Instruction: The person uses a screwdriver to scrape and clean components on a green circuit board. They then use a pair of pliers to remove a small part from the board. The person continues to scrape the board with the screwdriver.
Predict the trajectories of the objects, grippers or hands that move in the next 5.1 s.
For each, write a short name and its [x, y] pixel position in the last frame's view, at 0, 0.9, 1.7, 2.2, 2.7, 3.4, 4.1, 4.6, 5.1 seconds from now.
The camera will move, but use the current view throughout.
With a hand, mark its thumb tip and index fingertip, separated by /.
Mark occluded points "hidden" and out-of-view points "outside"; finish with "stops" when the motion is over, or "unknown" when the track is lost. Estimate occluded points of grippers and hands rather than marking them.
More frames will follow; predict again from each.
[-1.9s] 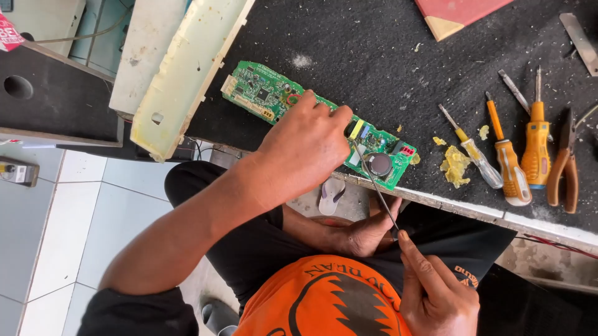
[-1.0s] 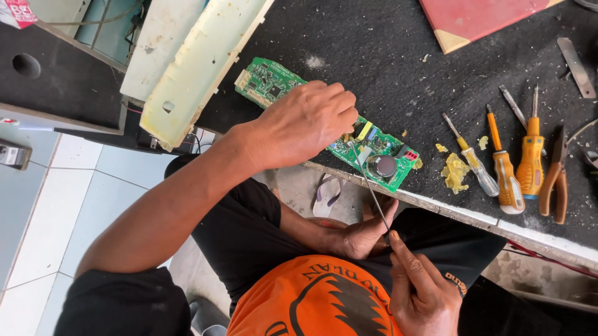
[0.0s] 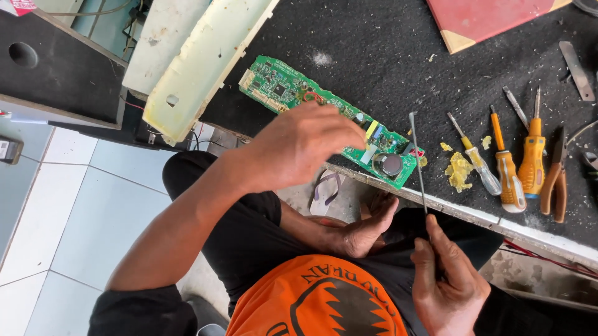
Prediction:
green circuit board: [329, 121] [336, 143] [341, 128] [343, 126] [348, 124] stops
long thin flat screwdriver: [424, 201] [466, 222] [399, 212] [390, 203] [391, 190] [379, 187] [376, 190] [382, 185] [383, 184]
left hand: [326, 141]/[362, 145] [342, 136]/[373, 142] [358, 147]/[355, 97] [357, 148]/[354, 107] [360, 146]/[348, 117] [364, 140]/[351, 116] [363, 141]/[351, 116] [361, 145]/[351, 116] [360, 146]/[350, 117]
right hand: [421, 243]/[433, 224] [449, 261]/[471, 244] [414, 256]/[411, 233] [411, 246]/[403, 220] [411, 232]/[406, 204] [394, 229]/[392, 204] [390, 221]/[384, 201] [397, 225]/[393, 200] [402, 220]/[393, 197]

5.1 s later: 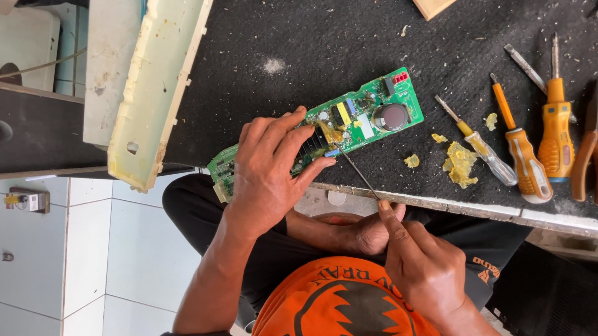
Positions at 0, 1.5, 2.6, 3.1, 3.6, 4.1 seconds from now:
green circuit board: [316, 133] [312, 135] [303, 138] [303, 137] [305, 136] [309, 134]
long thin flat screwdriver: [372, 190] [369, 192] [368, 187] [359, 181] [368, 175] [374, 169]
right hand: [399, 228]/[384, 205] [391, 232]/[382, 203] [396, 220]/[384, 202] [394, 216]/[377, 197] [406, 220]/[389, 187] [423, 209]/[390, 178]

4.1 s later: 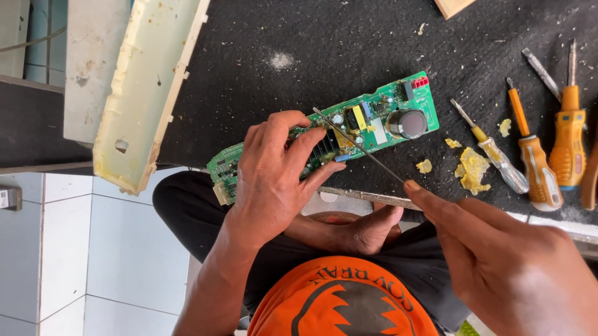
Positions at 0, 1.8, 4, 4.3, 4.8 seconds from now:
green circuit board: [323, 137] [315, 132] [304, 130] [301, 129] [303, 125]
long thin flat screwdriver: [397, 178] outside [510, 85] stops
small screwdriver with clear and yellow handle: [490, 147] [490, 147] [482, 176] [368, 183] [331, 184]
left hand: [342, 161]/[321, 135] [322, 169]/[339, 137] [329, 173]/[328, 123] stops
right hand: [444, 219]/[411, 187] outside [529, 224]/[514, 178] [403, 202]/[381, 170] [354, 182]/[348, 167]

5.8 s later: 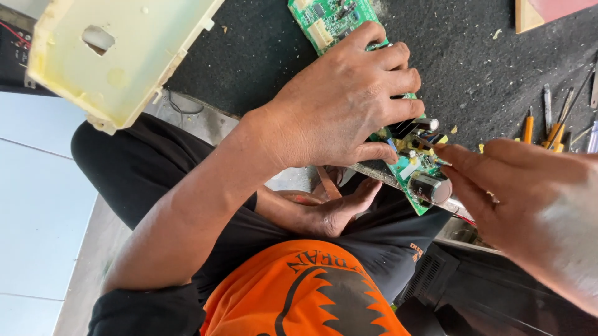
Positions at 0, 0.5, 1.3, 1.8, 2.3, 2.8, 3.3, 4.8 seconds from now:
green circuit board: [377, 99] [380, 99] [379, 99] [377, 100] [377, 101] [385, 104] [389, 104] [378, 98]
small screwdriver with clear and yellow handle: [450, 163] [479, 164] [462, 160] [457, 158] [453, 156] [511, 163] [493, 150] [471, 150]
left hand: [395, 157]/[407, 103] [397, 159]/[417, 105] [397, 157]/[414, 105] [396, 158]/[413, 104] [397, 157]/[414, 105] [397, 155]/[421, 110] stops
right hand: [448, 167]/[448, 144] [491, 171]/[470, 148] [479, 162]/[453, 145] [493, 168]/[451, 144] [487, 159]/[443, 146] [494, 157]/[481, 146] [478, 141]/[462, 143] [458, 159]/[452, 145]

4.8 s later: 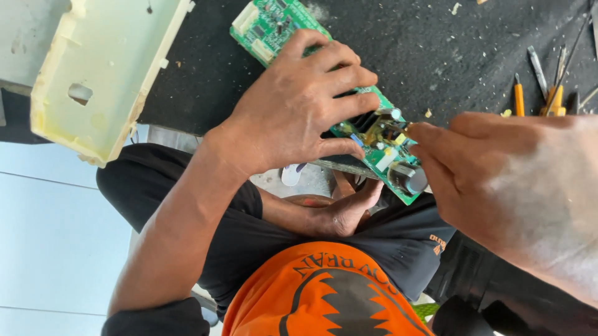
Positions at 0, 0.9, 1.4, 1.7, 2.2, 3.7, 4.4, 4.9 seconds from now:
small screwdriver with clear and yellow handle: [419, 133] [422, 142] [418, 146] [417, 144] [412, 138] [415, 126] [439, 120] [430, 121]
right hand: [420, 143]/[412, 130] [421, 142]/[410, 134] [417, 151]/[410, 132] [415, 144]/[406, 131] [407, 136]/[400, 127] [467, 139]/[413, 127] [450, 119]/[422, 115] [445, 120]/[422, 121]

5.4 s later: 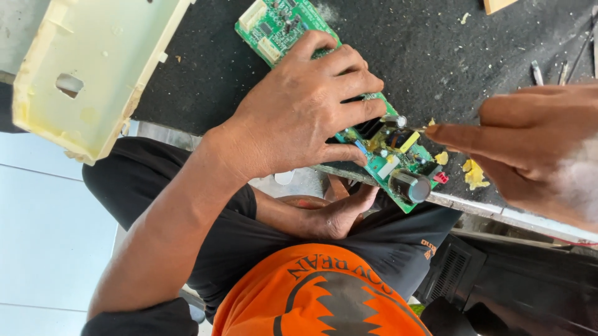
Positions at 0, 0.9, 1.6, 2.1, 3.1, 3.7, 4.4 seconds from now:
green circuit board: [340, 101] [338, 99] [354, 105] [386, 126] [389, 124] [502, 121] [451, 111]
small screwdriver with clear and yellow handle: [439, 133] [433, 132] [515, 133] [515, 114] stops
left hand: [363, 161]/[378, 104] [362, 162]/[376, 104] [364, 157]/[388, 112] [364, 214]/[365, 201] [401, 220]/[381, 171] [451, 259]/[426, 187] [370, 148]/[375, 128]
right hand: [453, 137]/[427, 131] [463, 130]/[426, 126] [528, 148]/[516, 135] [506, 147]/[556, 102] [439, 175]/[439, 148] [488, 233]/[505, 180] [385, 227]/[426, 178]

